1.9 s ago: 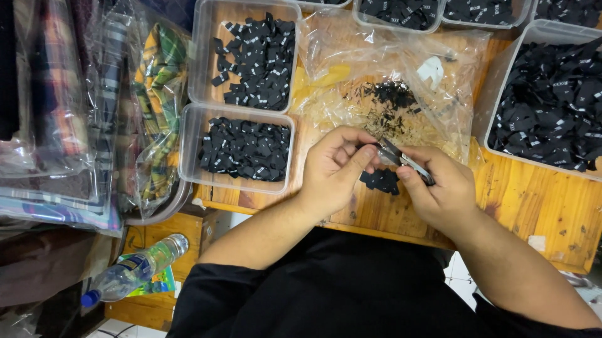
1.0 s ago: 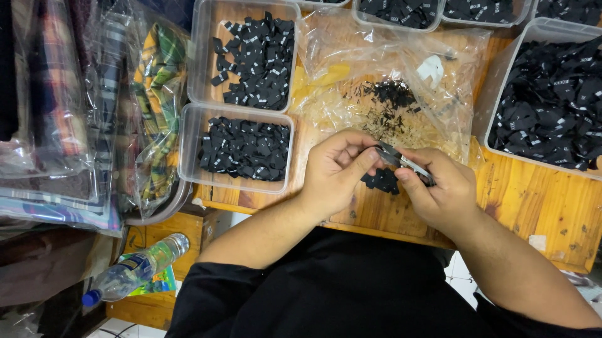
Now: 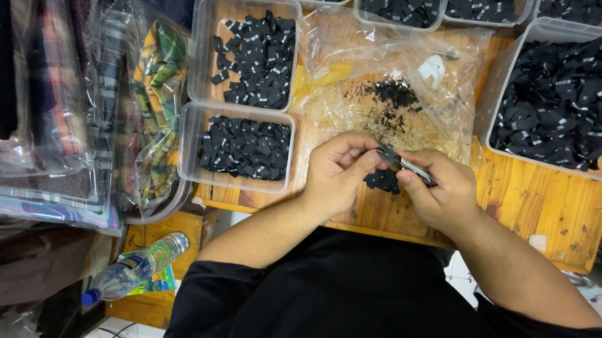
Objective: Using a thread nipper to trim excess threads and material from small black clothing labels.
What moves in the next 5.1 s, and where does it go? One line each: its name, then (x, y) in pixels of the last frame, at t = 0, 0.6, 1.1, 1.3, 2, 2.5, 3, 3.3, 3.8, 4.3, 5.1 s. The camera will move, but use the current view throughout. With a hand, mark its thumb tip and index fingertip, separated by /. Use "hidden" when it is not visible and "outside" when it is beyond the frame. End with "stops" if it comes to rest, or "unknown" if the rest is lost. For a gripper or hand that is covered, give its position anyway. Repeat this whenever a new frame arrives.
metal thread nipper: (407, 164) (407, 164) (407, 165) (406, 165) (407, 167) (406, 166) (407, 164) (413, 158) (408, 161) (413, 150) (413, 159)
left hand: (378, 154)/(378, 146) (378, 153)/(379, 147) (378, 152)/(380, 148) (380, 154)/(380, 147) (380, 155)/(382, 151) (383, 157)/(383, 154) (382, 156)/(384, 152) (380, 153)/(382, 143) (378, 151)/(380, 142) (382, 154)/(384, 134) (395, 161)/(394, 142)
right hand: (398, 163)/(400, 150) (397, 164)/(401, 152) (398, 165)/(402, 152) (398, 166)/(401, 151) (397, 168)/(402, 154) (398, 167)/(401, 153) (398, 164)/(402, 155) (413, 157)/(408, 147) (402, 162)/(401, 149) (419, 152)/(410, 144) (429, 147)/(405, 162)

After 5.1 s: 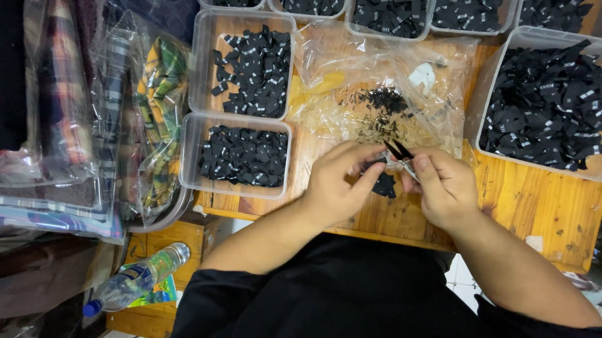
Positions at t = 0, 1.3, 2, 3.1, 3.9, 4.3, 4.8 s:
metal thread nipper: (405, 162) (419, 159) (430, 170) (421, 175) (417, 179) (418, 175) (413, 160)
small black clothing label: (373, 163) (373, 146) (342, 192) hidden hidden hidden hidden
small black clothing label: hidden hidden hidden hidden (367, 179) (376, 164) (384, 143)
left hand: (387, 164)/(385, 146) (359, 149)/(371, 136) (360, 190)/(364, 185) (248, 172)/(249, 159) (362, 185)/(365, 177) (372, 164)/(373, 156) (377, 147)/(382, 140)
right hand: (419, 150)/(397, 165) (437, 158)/(415, 150) (416, 168)/(422, 153) (405, 170)/(404, 162) (401, 176)/(403, 164) (404, 174)/(404, 160) (419, 168)/(405, 155)

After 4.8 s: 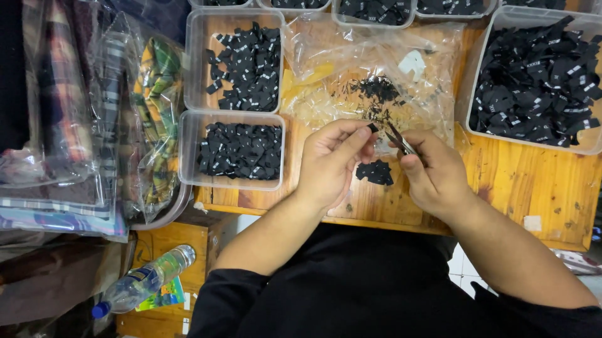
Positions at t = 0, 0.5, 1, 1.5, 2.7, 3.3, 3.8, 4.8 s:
small black clothing label: (373, 128) (374, 135) (377, 134) (376, 135) (377, 135) stops
left hand: (366, 132)/(370, 126) (377, 138)/(379, 132) stops
right hand: (408, 150)/(395, 140) (400, 148)/(390, 143) (400, 150)/(389, 152) (400, 150)/(390, 153) (399, 151)/(390, 157) (398, 151)/(390, 154) (400, 149)/(391, 155) (410, 145)/(398, 153)

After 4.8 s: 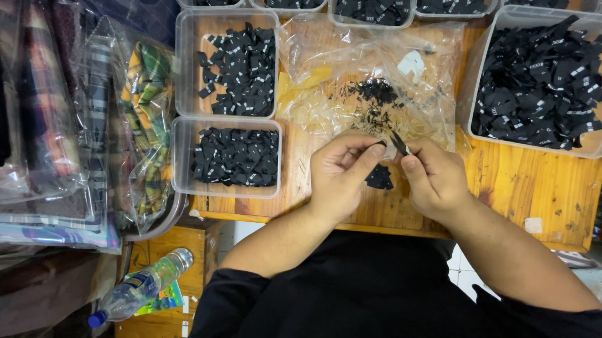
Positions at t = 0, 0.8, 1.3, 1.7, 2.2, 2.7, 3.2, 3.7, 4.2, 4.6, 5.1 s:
metal thread nipper: (404, 148) (424, 152) (418, 157) (427, 150) (428, 152) (431, 152) (428, 148) (434, 151) (432, 153) (419, 151) (421, 154)
small black clothing label: (381, 144) (392, 153) (391, 164) (396, 158) (399, 155) (372, 175) hidden hidden hidden hidden hidden
small black clothing label: hidden hidden hidden hidden hidden hidden hidden hidden (373, 173) (377, 164) (387, 152)
left hand: (381, 146)/(379, 139) (391, 155)/(392, 135) (392, 172)/(390, 129) (399, 165)/(400, 141) (394, 159)/(393, 151) (374, 181)/(377, 174) (237, 158)/(231, 152) (372, 180)/(371, 164) (372, 175)/(373, 173) (374, 164)/(375, 159) (384, 156)/(388, 143)
right hand: (410, 151)/(398, 157) (405, 151)/(405, 148) (398, 159)/(398, 154) (406, 152)/(404, 149) (407, 153)/(407, 147) (410, 155)/(406, 146) (409, 154)/(408, 147) (413, 156)/(410, 149) (412, 159)/(410, 150) (411, 158)/(402, 144) (397, 159)/(398, 150)

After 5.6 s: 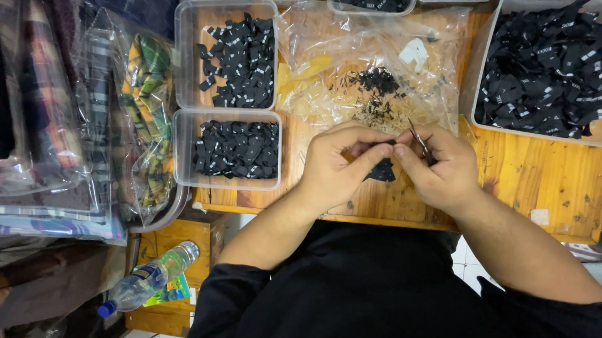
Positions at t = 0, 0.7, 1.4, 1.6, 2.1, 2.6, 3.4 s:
metal thread nipper: (421, 145) (395, 147) stops
small black clothing label: (389, 143) (374, 139) stops
left hand: (390, 147)/(391, 134) (376, 141)/(376, 135) (379, 141)/(379, 136) (380, 141)/(380, 136) (379, 141)/(379, 136) (377, 140)/(376, 137) (377, 142)/(375, 139)
right hand: (400, 144)/(400, 140) (395, 148)/(388, 149) (396, 150)/(390, 154) (396, 151)/(391, 155) (396, 151)/(390, 156) (395, 148)/(391, 155) (394, 156)/(393, 154)

